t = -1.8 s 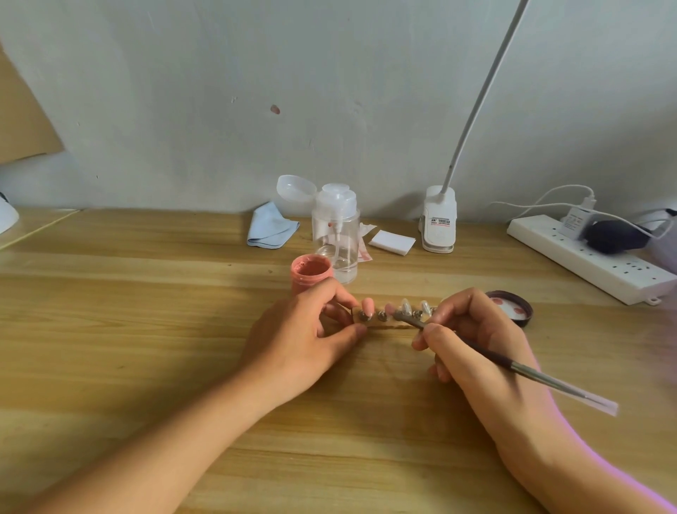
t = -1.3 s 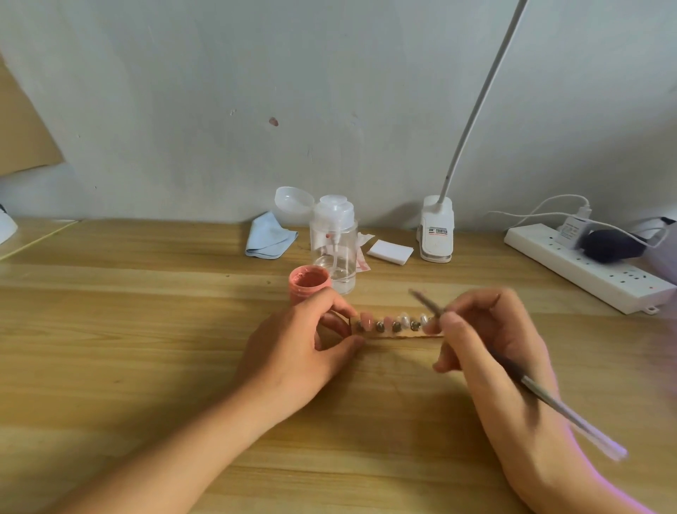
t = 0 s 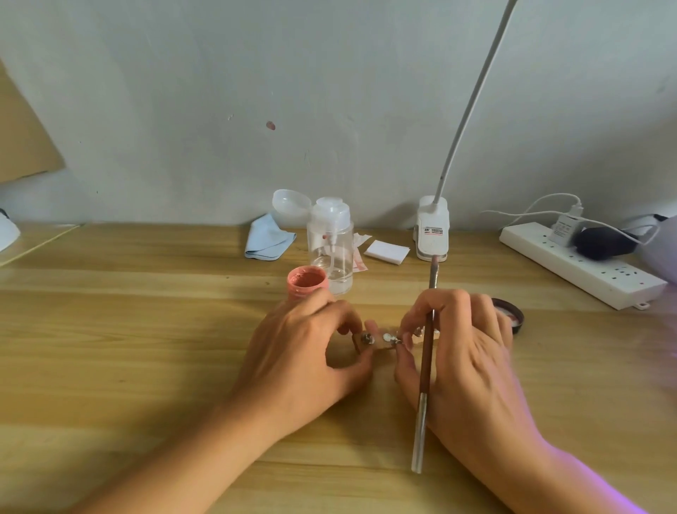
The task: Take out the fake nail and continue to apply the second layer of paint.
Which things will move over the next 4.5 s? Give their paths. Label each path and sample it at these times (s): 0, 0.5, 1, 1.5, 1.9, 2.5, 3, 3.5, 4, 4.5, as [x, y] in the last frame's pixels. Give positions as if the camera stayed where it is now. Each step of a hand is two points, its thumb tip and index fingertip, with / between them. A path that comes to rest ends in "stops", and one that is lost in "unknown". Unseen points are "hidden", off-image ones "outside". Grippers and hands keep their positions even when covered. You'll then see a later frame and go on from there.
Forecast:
nail art brush: [426, 365] [423, 371] [434, 358] [512, 369] [502, 362] [510, 357] [510, 367] [507, 364] [516, 358] [510, 360]
fake nail on metal peg: [398, 338] [397, 349] [397, 335] [380, 332] [381, 334] [381, 333] [380, 330] [376, 326] [382, 322] [381, 325]
left hand: [376, 351]/[362, 338] [369, 337]/[347, 325] [385, 344]/[394, 336] [372, 335]/[390, 337] [375, 342]/[391, 335] [376, 340]/[388, 340] [376, 332]/[391, 329] [365, 326]/[382, 318] [371, 328]/[382, 323] [375, 329]/[387, 324]
right hand: [404, 350]/[415, 324] [401, 365]/[410, 330] [389, 343]/[423, 317] [457, 295]/[444, 299] [423, 333]/[425, 338] [434, 320]/[432, 322] [420, 329]/[433, 343] [432, 333]/[433, 325] [435, 327]/[441, 334] [429, 328]/[436, 333]

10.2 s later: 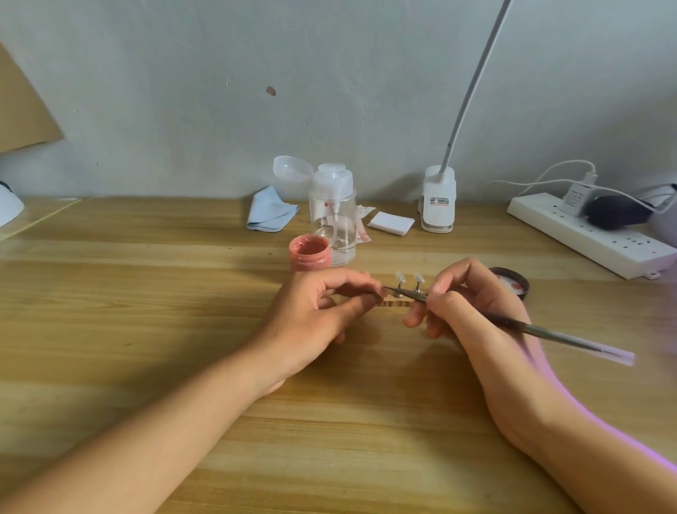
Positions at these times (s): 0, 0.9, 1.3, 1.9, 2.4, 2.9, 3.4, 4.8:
nail art brush: [509, 322] [515, 328] [518, 329] [521, 324] [518, 322] [512, 320] [520, 308] [506, 316]
right hand: [426, 293]/[434, 297] [426, 302]/[437, 298] [427, 303]/[439, 301] [433, 295]/[444, 296] [428, 298]/[438, 302] [429, 294]/[436, 301] [445, 275]/[449, 280] [429, 288]/[449, 308]

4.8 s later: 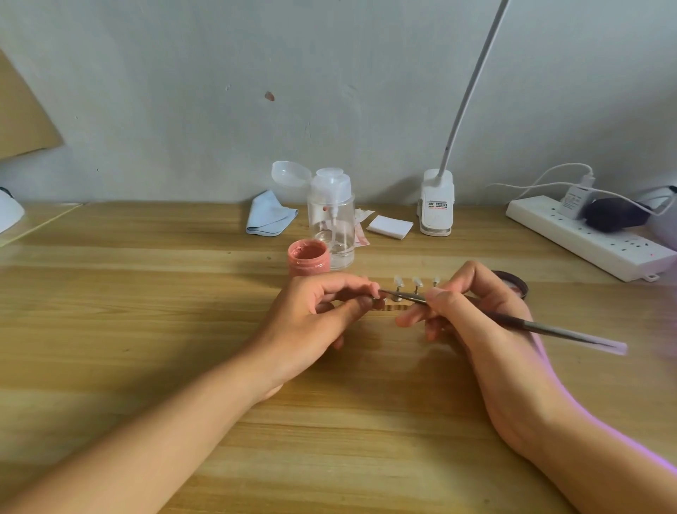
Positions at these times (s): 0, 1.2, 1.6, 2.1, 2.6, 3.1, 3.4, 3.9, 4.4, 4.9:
nail art brush: [504, 320] [502, 320] [500, 319] [512, 321] [503, 326] [453, 340] [470, 327] [443, 327] [425, 330] [428, 322]
fake nail on metal peg: [376, 296] [377, 296] [376, 295] [376, 295] [379, 297] [393, 306] [414, 301] [405, 306] [403, 310] [377, 279]
fake nail on metal peg: [398, 287] [398, 287] [398, 287] [398, 287] [398, 287] [398, 287] [398, 287] [398, 287] [406, 297] [415, 307]
wooden nail holder base: [396, 305] [396, 305] [396, 305] [396, 305] [396, 305] [396, 305] [397, 303] [396, 309] [399, 319] [400, 311]
left hand: [369, 298]/[384, 290] [372, 298]/[387, 291] [372, 298]/[387, 291] [370, 299]/[384, 291] [373, 301]/[385, 297] [393, 310]/[380, 293] [366, 300]/[345, 295] [382, 321]/[367, 307] [382, 333]/[370, 317] [374, 320]/[365, 305]
right hand: [427, 292]/[447, 312] [426, 291]/[442, 305] [425, 288]/[439, 305] [429, 290]/[444, 311] [448, 266]/[434, 265] [392, 318]/[421, 290] [410, 313]/[448, 286] [403, 310]/[423, 286] [404, 318]/[418, 300] [417, 321]/[419, 293]

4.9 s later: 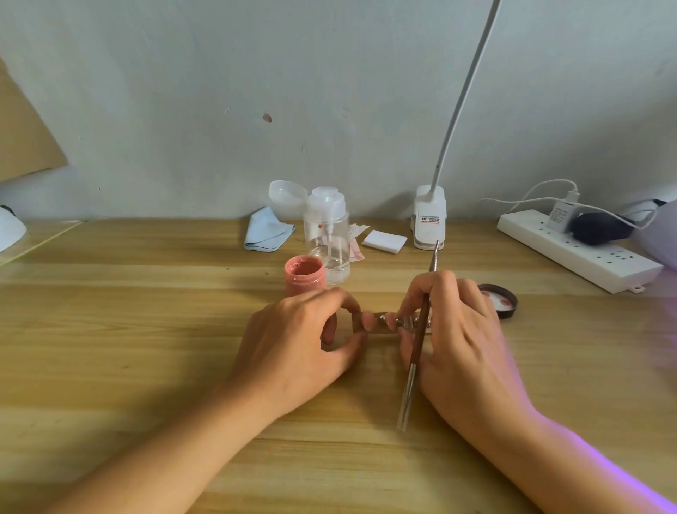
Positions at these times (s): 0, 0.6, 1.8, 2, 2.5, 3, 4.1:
nail art brush: [420, 336] [420, 335] [331, 238] [329, 239] [404, 319] [398, 329] [390, 337]
fake nail on metal peg: [407, 321] [399, 320] [290, 305] [291, 309] [304, 314] [316, 317] [314, 316]
wooden nail holder base: [391, 325] [385, 311] [335, 304] stops
left hand: [368, 335]/[359, 319] [356, 314]/[335, 315] [291, 318]/[297, 303] [295, 318]/[296, 303] [304, 325]/[304, 311] [313, 325]/[312, 313] [312, 325]/[311, 316]
right hand: [410, 335]/[410, 308] [383, 332]/[413, 300] [306, 244]/[321, 252] [304, 249]/[318, 252] [348, 299]/[352, 312] [342, 312]/[349, 322] [324, 315]/[340, 322]

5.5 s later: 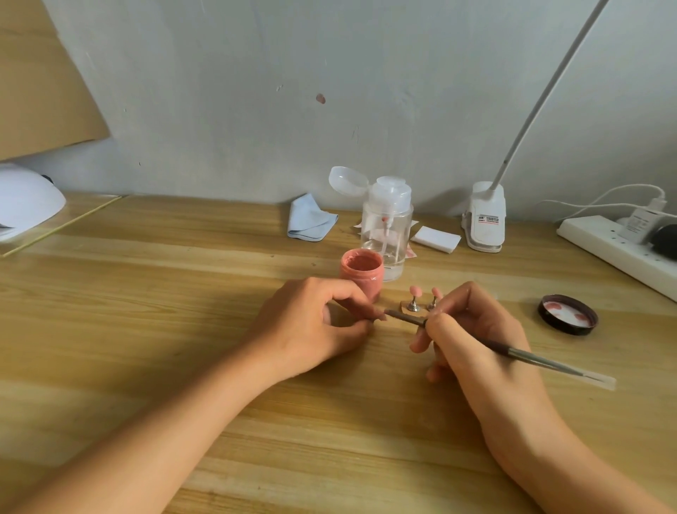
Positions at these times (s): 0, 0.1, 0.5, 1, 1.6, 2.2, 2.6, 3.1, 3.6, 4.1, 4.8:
nail art brush: [499, 348] [491, 347] [492, 347] [505, 348] [505, 342] [490, 346] [489, 343] [480, 341] [486, 338] stops
right hand: [426, 326]/[427, 328] [419, 323]/[428, 328] [418, 326]/[427, 329] [430, 319]/[442, 331] [432, 315]/[441, 326] [418, 318]/[428, 325] [415, 311]/[430, 325] [414, 311]/[425, 323] [419, 307]/[429, 322] [426, 309]/[435, 325] [421, 313]/[430, 325]

